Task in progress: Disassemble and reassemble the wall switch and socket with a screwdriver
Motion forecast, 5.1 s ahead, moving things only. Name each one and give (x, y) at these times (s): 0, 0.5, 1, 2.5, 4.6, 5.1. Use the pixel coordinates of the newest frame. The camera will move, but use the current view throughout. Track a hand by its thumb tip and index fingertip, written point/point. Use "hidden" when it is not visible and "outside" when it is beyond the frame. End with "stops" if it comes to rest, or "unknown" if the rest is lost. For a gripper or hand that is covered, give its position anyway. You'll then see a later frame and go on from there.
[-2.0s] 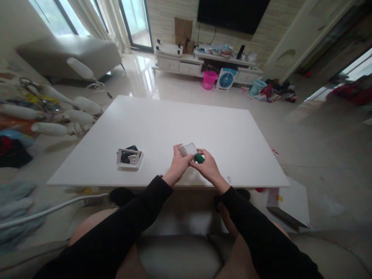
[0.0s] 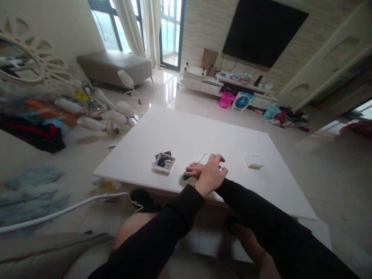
black socket module: (164, 159) (164, 159) (164, 159) (218, 176) stops
thin white square frame: (164, 162) (164, 162) (164, 162) (221, 179) hidden (224, 164)
small white socket faceplate: (168, 164) (168, 164) (168, 164) (222, 181) (237, 177) (234, 182)
square socket base plate: (163, 167) (163, 167) (163, 167) (220, 183) (247, 183) (247, 183)

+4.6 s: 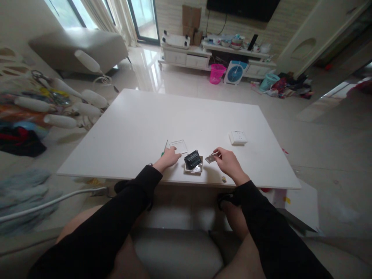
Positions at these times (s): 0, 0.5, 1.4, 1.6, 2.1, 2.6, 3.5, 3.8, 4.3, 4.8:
black socket module: (193, 160) (194, 159) (201, 153) (204, 155) (200, 150) (198, 153) (198, 154) (197, 154) (199, 157) (198, 160)
small white socket faceplate: (212, 157) (212, 163) (213, 166) (213, 166) hidden hidden hidden hidden hidden hidden
right hand: (215, 156)/(212, 154) (216, 159)/(213, 159) (213, 151)/(210, 154) (208, 150)/(206, 150) (205, 152)/(209, 150) (200, 156)/(206, 155) (199, 157)/(204, 156) (199, 156)/(204, 156) (201, 154)/(205, 158) (201, 154)/(207, 163)

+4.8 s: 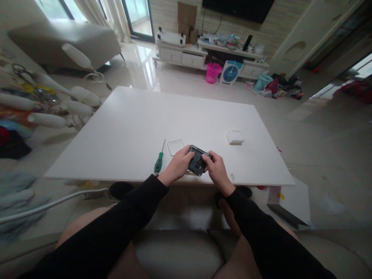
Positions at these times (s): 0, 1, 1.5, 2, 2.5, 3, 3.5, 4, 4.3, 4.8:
left hand: (194, 153)/(193, 157) (193, 152)/(191, 157) (196, 150)/(193, 156) (197, 151)/(193, 157) (201, 158)/(196, 157) stops

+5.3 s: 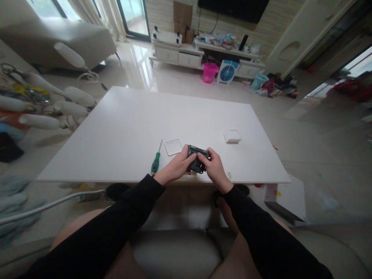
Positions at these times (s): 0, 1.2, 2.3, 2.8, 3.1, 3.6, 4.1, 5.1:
black socket module: (198, 159) (196, 159) (195, 154) (194, 157) (194, 159) (192, 165) (194, 167) (194, 148)
left hand: (198, 154)/(193, 155) (194, 151)/(193, 154) (191, 158)/(191, 150) (191, 148)/(193, 150) (187, 143)/(186, 154) (184, 142)/(183, 156) (188, 144)/(185, 158) (197, 155)/(190, 145)
right hand: (197, 153)/(205, 159) (201, 153)/(205, 159) (199, 155)/(202, 156) (203, 152)/(203, 158) (205, 153)/(207, 161) (208, 155)/(208, 166) (210, 155)/(210, 167) (192, 160)/(196, 143)

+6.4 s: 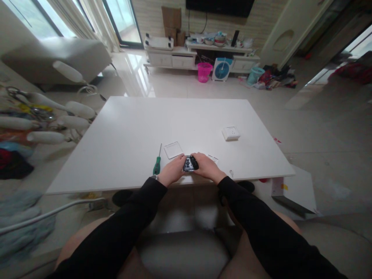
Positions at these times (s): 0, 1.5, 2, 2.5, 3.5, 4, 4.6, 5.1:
green-handled screwdriver: (158, 160) (158, 160) (158, 160) (158, 160) (158, 160) (158, 158) (171, 152) (194, 154)
left hand: (184, 172)/(189, 160) (183, 175)/(186, 164) (184, 175)/(186, 165) (183, 176)/(186, 165) (184, 176)/(186, 164) (162, 166)/(161, 163) (172, 159)/(173, 156) (196, 157)/(191, 152)
right hand: (192, 169)/(191, 160) (194, 174)/(186, 165) (194, 174)/(186, 165) (195, 173)/(186, 165) (195, 174)/(186, 164) (193, 169)/(191, 159) (199, 159)/(195, 151) (197, 158)/(188, 149)

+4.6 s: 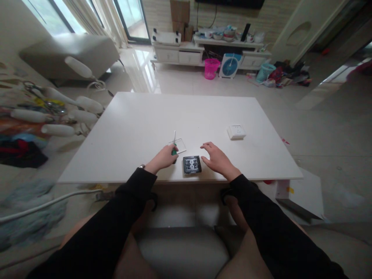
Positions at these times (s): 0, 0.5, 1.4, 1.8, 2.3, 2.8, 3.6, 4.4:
green-handled screwdriver: (174, 149) (198, 151) (218, 139) (217, 140) (217, 140) (216, 141) (232, 133) (238, 132)
black socket module: (192, 164) (192, 164) (193, 164) (192, 164) (193, 163) (192, 164) (191, 164) (169, 138)
square socket base plate: (192, 171) (192, 171) (193, 171) (192, 171) (193, 170) (193, 171) (192, 171) (170, 143)
left hand: (175, 156)/(177, 153) (200, 154)/(194, 150) (188, 176)/(189, 160) (189, 174)/(190, 162) (189, 175)/(191, 161) (187, 176)/(189, 161) (171, 151)/(171, 141) (174, 148)/(168, 135)
right hand: (202, 157)/(199, 149) (201, 156)/(191, 147) (213, 140)/(217, 138) (212, 141)/(215, 138) (213, 142)/(216, 139) (211, 143)/(215, 140) (226, 132)/(233, 131) (233, 131)/(239, 129)

